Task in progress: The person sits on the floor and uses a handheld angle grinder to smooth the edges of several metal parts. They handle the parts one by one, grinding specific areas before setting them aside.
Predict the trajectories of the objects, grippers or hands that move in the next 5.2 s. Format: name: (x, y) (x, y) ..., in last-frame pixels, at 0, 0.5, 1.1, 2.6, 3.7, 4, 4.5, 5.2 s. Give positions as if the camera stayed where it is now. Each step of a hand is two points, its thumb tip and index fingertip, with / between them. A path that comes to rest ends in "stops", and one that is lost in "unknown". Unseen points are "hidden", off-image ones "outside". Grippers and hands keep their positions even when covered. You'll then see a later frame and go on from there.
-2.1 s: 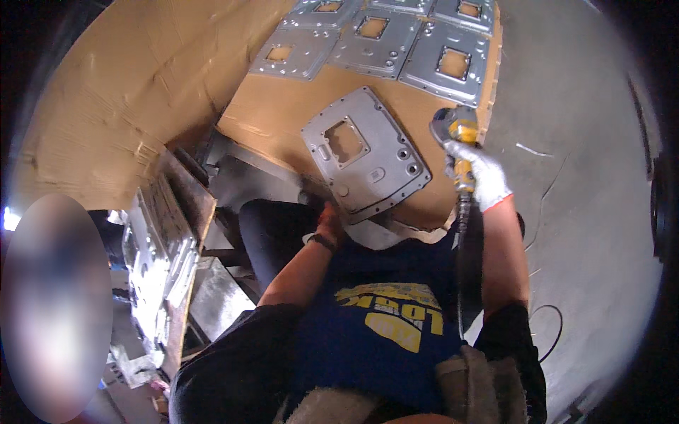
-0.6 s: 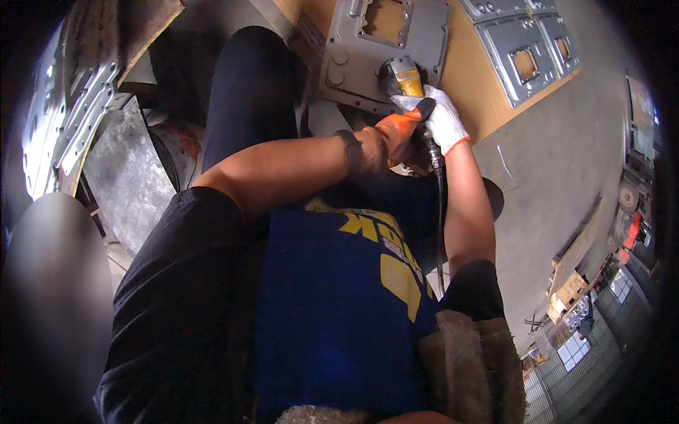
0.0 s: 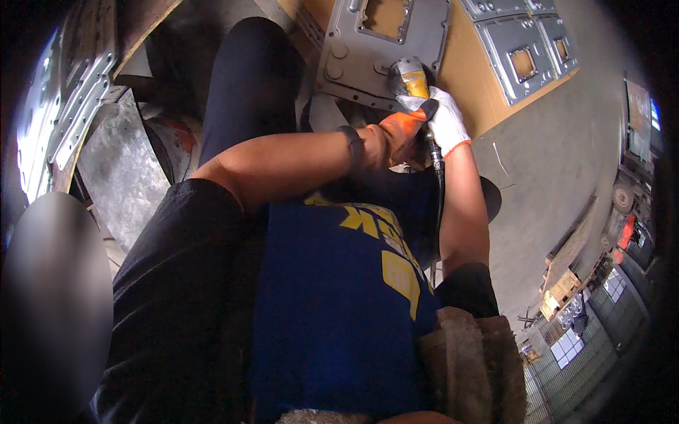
yellow angle grinder: (415, 87) (423, 87) (416, 88) (417, 86) (405, 86) (448, 97) (497, 112) (507, 131)
gray metal plate with square opening: (383, 45) (383, 45) (383, 45) (383, 45) (383, 45) (383, 45) (384, 36) (365, 51)
left hand: (434, 104)/(438, 122) (433, 105)/(437, 123) (424, 112)/(427, 121) (433, 113)/(423, 123) (420, 105)/(424, 118) (438, 153)/(445, 137) (398, 61)/(380, 21) (386, 48)/(359, 43)
right hand: (403, 98)/(409, 94) (407, 100)/(422, 96) (402, 104)/(409, 95) (403, 97)/(405, 91) (396, 96)/(402, 94) (436, 97)/(436, 96) (508, 99)/(502, 92) (517, 122)/(507, 113)

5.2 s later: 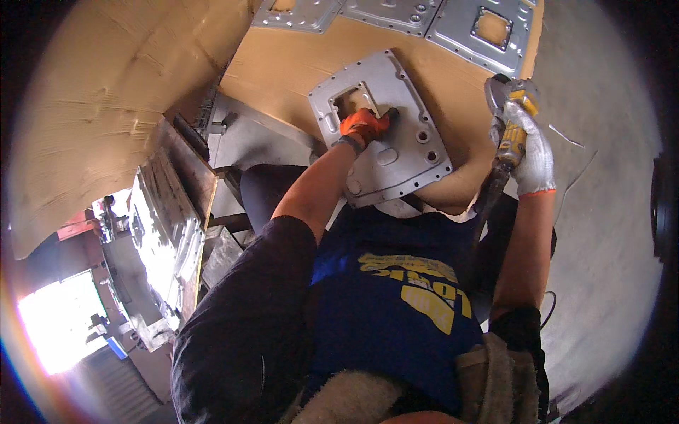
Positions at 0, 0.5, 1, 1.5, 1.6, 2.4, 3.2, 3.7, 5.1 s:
yellow angle grinder: (516, 124) (510, 114) (474, 120) (475, 123) (474, 121) (541, 138) (573, 136) (559, 141) (554, 130)
gray metal plate with square opening: (379, 129) (316, 155) (151, 250) (151, 230) (147, 227) hidden hidden hidden hidden
gray metal plate with square opening: (483, 32) (483, 32) (483, 32) (483, 32) (483, 32) (483, 32) (483, 27) (423, 98) (434, 129)
left hand: (390, 118)/(372, 125) (292, 115)/(296, 124) (127, 242)/(129, 228) (143, 221)/(142, 217) (155, 229)/(149, 224) (351, 88)/(329, 48) (493, 73)/(482, 54) (394, 132)/(390, 119) (437, 93)/(425, 90)
right hand: (515, 107)/(506, 105) (514, 91)/(508, 78) (473, 100)/(468, 98) (475, 98)/(467, 96) (470, 99)/(462, 96) (545, 122)/(542, 116) (570, 126)/(561, 123) (563, 125)/(554, 125) (553, 119)/(543, 116)

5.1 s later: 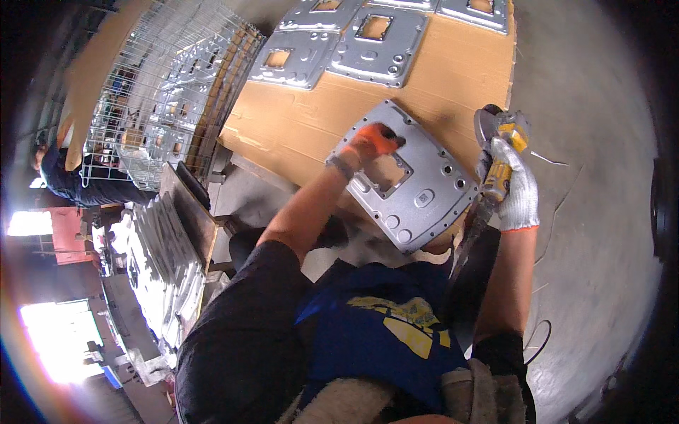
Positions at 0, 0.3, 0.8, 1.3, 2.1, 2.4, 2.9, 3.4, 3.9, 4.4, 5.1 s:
yellow angle grinder: (504, 154) (496, 143) (476, 133) (459, 125) (480, 144) (492, 148) (504, 144) (489, 142) (441, 189) (400, 197) (392, 186)
gray metal plate with square opening: (292, 59) (292, 59) (294, 61) (301, 73) (284, 139) (276, 138) stops
gray metal plate with square opening: (376, 45) (376, 45) (376, 45) (376, 45) (376, 45) (379, 50) (371, 75) (359, 156) (356, 163) stops
left hand: (400, 143)/(391, 141) (362, 106)/(341, 94) (308, 78)/(285, 65) (297, 58)/(285, 64) (304, 97)/(297, 100) (384, 62)/(377, 39) (383, 74)/(374, 61) (368, 149)/(355, 127) (381, 232)/(390, 214) (396, 197)/(421, 222) (396, 186)/(429, 198)
right hand: (500, 143)/(492, 143) (492, 133)/(485, 135) (474, 130)/(474, 139) (455, 119)/(459, 133) (476, 138)/(477, 150) (487, 143)/(490, 151) (497, 136)/(497, 144) (485, 133)/(479, 139) (425, 192)/(428, 192) (398, 207)/(405, 197) (389, 200)/(400, 195)

